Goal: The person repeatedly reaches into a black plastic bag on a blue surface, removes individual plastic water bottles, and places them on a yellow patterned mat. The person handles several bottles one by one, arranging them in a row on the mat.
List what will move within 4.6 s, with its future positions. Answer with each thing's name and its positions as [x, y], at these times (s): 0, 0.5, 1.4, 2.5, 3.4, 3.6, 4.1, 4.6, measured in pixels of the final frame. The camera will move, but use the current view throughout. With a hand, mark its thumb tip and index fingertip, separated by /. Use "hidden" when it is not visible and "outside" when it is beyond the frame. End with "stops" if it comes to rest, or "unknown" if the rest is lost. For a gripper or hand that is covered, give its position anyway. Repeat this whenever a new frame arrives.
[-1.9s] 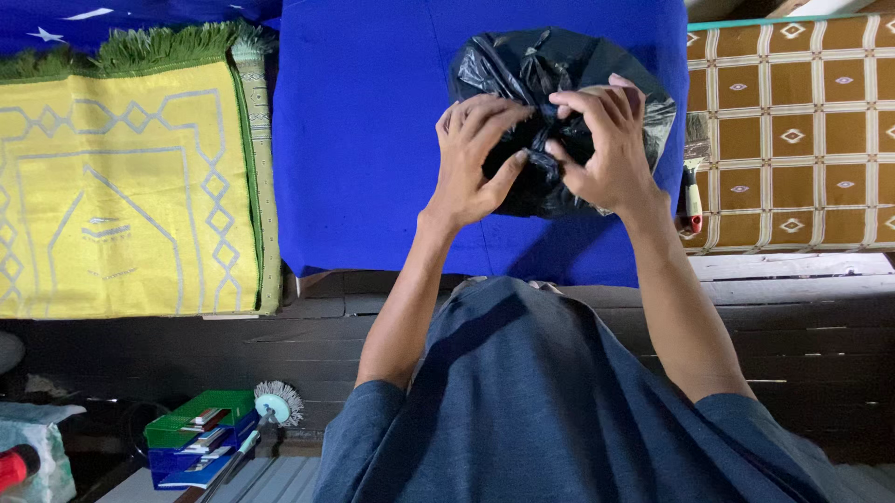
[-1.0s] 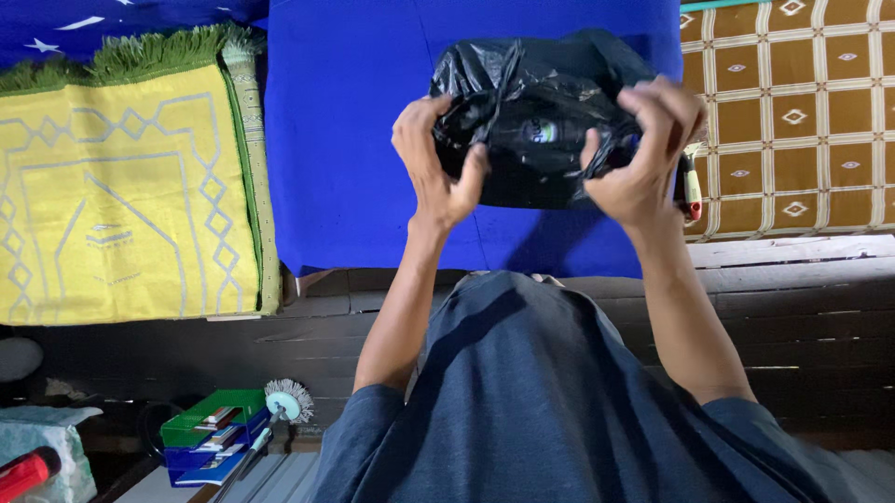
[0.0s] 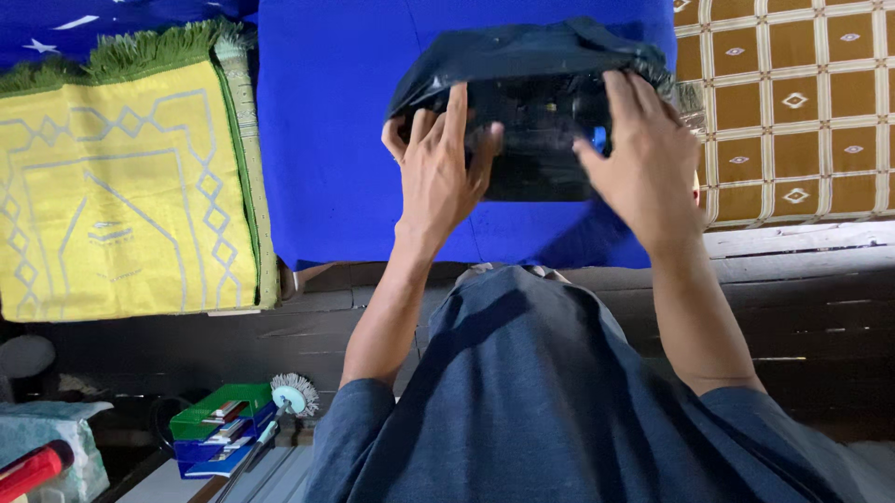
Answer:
clear Ombe water bottle: [534, 134] [534, 134] [536, 125] [214, 366] [122, 370] [112, 368] [80, 348] [65, 316]
left hand: [495, 134]/[460, 77] [439, 184]/[443, 69] [536, 159]/[476, 85] [289, 333]/[271, 323] [214, 361]/[193, 354] [203, 360]/[185, 353] [175, 345]/[164, 335] [161, 317]/[145, 309]
right hand: [576, 143]/[613, 76] [565, 185]/[586, 90] [535, 158]/[549, 84] [295, 303]/[287, 290] [219, 330]/[213, 314] [207, 331]/[201, 315] [179, 326]/[176, 299] [170, 312]/[166, 283]

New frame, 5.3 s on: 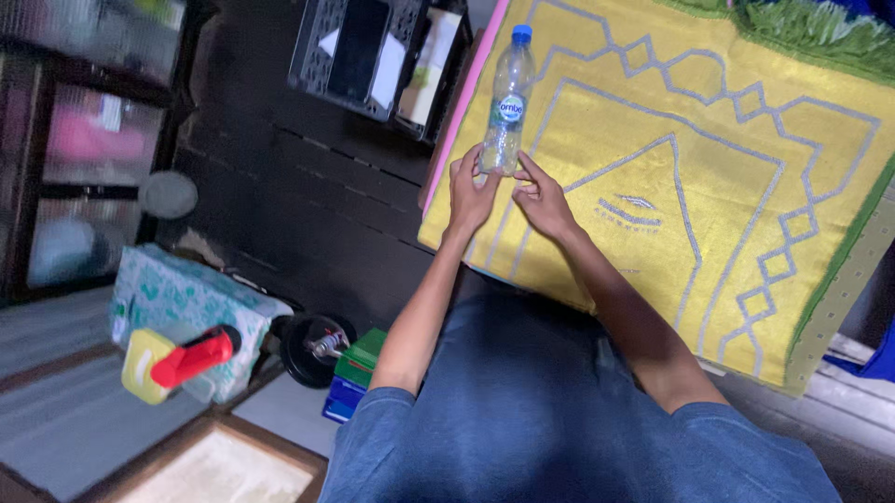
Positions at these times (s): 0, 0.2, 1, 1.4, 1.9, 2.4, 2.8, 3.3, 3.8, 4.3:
clear Ombe water bottle: [509, 103] [514, 89] [745, 276] stops
left hand: [499, 170]/[481, 143] [499, 154]/[484, 125] [526, 236]/[534, 221] [595, 321]/[604, 313] [669, 443]/[684, 439] [760, 425]/[777, 425] [841, 424]/[861, 427] outside outside outside
right hand: [515, 194]/[520, 149] [514, 181]/[523, 139] [553, 265]/[563, 252] [599, 363]/[609, 356] [664, 472]/[674, 468] [746, 473]/[756, 470] [814, 464]/[825, 461] outside outside outside

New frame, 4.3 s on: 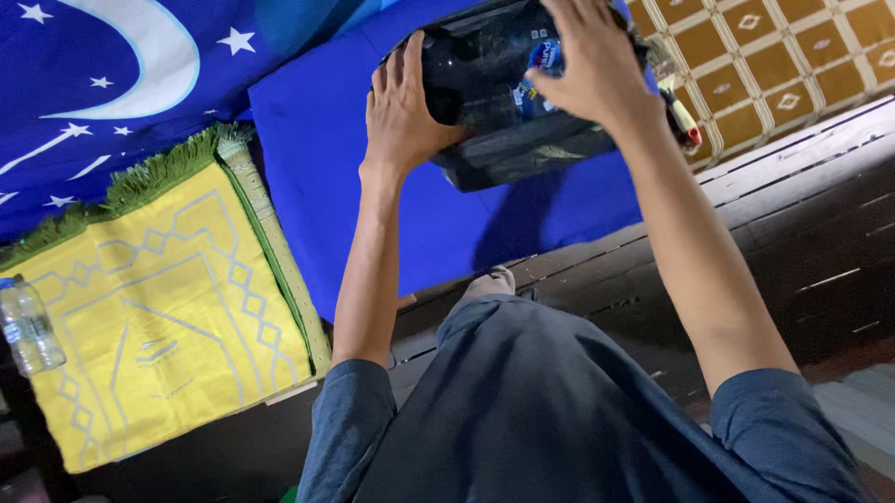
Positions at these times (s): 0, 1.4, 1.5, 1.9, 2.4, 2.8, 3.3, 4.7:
black plastic bag: [517, 91] [509, 139] [507, 141] [506, 146] [510, 140] [510, 140] [510, 140] hidden
clear Nestle Pure Life bottle: [531, 59] [485, 89] [477, 95] [462, 108] [422, 83] [360, 225] [337, 340] outside
left hand: [463, 131]/[415, 31] [459, 111]/[452, 64] [476, 109]/[476, 66] [471, 126]/[479, 76] [419, 142]/[360, 87] [350, 250]/[344, 226] [361, 372]/[338, 357] outside
right hand: [531, 74]/outside [533, 111]/[527, 63] [535, 117]/[523, 68] [528, 115]/[520, 81] [529, 119]/[545, 64] [411, 267]/[398, 218] [372, 356]/[362, 334] outside

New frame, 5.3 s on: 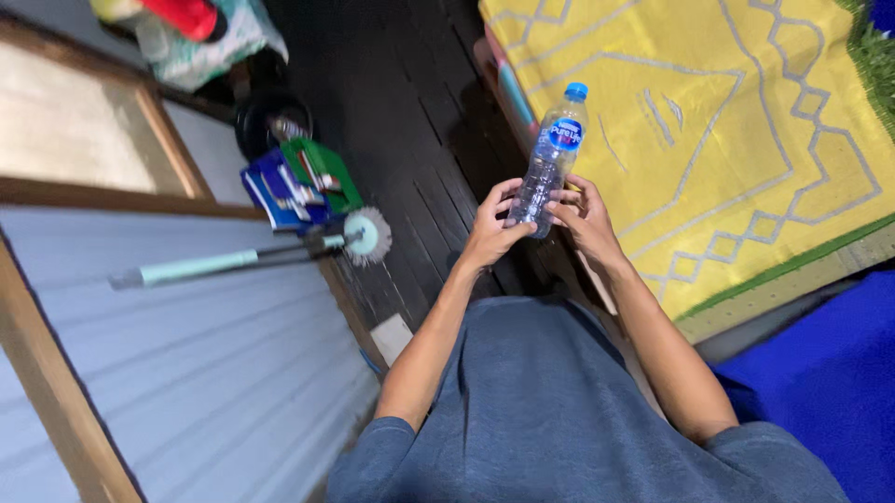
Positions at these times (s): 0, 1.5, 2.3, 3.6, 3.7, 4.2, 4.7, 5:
clear Nestle Pure Life bottle: [552, 161] outside outside stops
left hand: [534, 228]/[523, 182] [584, 68]/[605, 36] [585, 55]/[608, 26] [525, 276]/[550, 284] [521, 298]/[546, 307] [565, 386]/[590, 396] [648, 413]/[671, 426] [682, 431]/[703, 443]
right hand: [553, 205]/[566, 176] [597, 84]/[650, 59] [597, 60]/[650, 46] [502, 310]/[520, 327] [496, 326]/[512, 343] [534, 399]/[551, 418] [613, 415]/[627, 432] [648, 438]/[664, 454]

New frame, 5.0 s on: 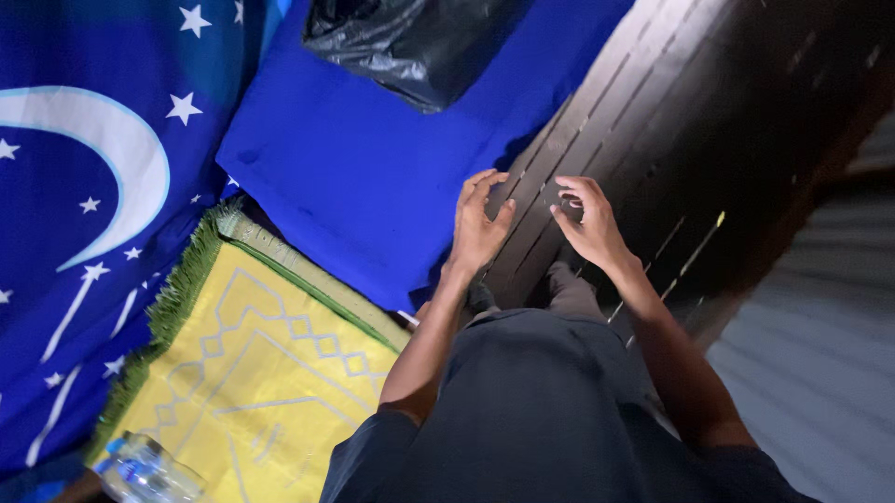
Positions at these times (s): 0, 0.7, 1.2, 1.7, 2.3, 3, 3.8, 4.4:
black plastic bag: [413, 42] [413, 42] [413, 42] [469, 23] [435, 26] [448, 22] stops
clear bottle with blue cartoon label: hidden hidden outside outside outside [432, 14] [369, 87] [387, 345]
left hand: [508, 203]/[503, 175] [482, 100]/[466, 86] [431, 28]/outside [470, 35]/[428, 25] [432, 25]/[362, 27] [419, 35]/[389, 27] [425, 126]/[367, 128] [449, 331]/[406, 341]
right hand: [554, 209]/[558, 179] [545, 76]/[536, 52] outside [494, 41]/[499, 26] [471, 66]/[447, 41] outside/[469, 48] [445, 125]/[407, 60] [443, 313]/[405, 303]

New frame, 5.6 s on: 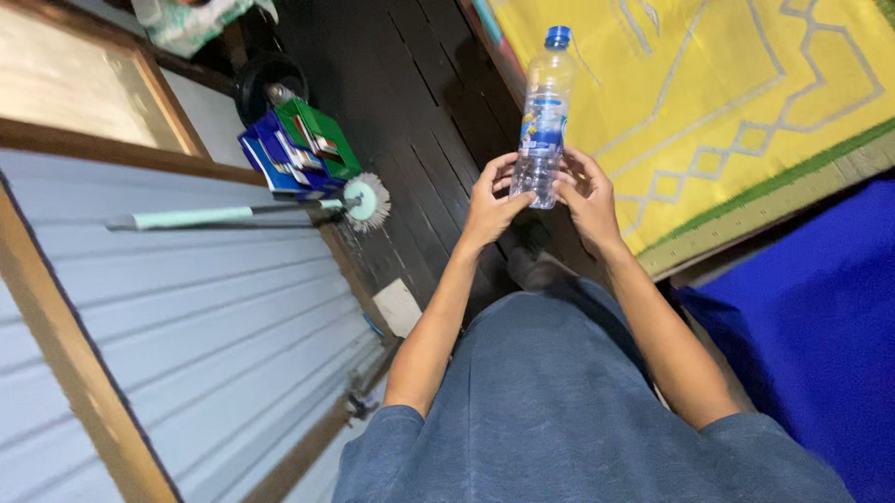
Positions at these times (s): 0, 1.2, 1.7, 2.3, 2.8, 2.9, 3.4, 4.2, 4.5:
clear bottle with blue cartoon label: [544, 120] outside outside outside outside stops
left hand: [534, 195]/[518, 156] [569, 51]/[583, 9] [583, 31]/[603, 2] [588, 11]/outside [568, 3]/outside outside [544, 42]/[565, 37] [527, 227]/[539, 234] [531, 279]/[541, 287]
right hand: [555, 183]/[563, 148] [577, 68]/[613, 42] [602, 50]/[631, 39] [609, 19]/[634, 9] [587, 42]/[617, 35] [579, 51]/[609, 45] [556, 85]/[578, 92] [503, 261]/[514, 267] [500, 301]/[509, 307]

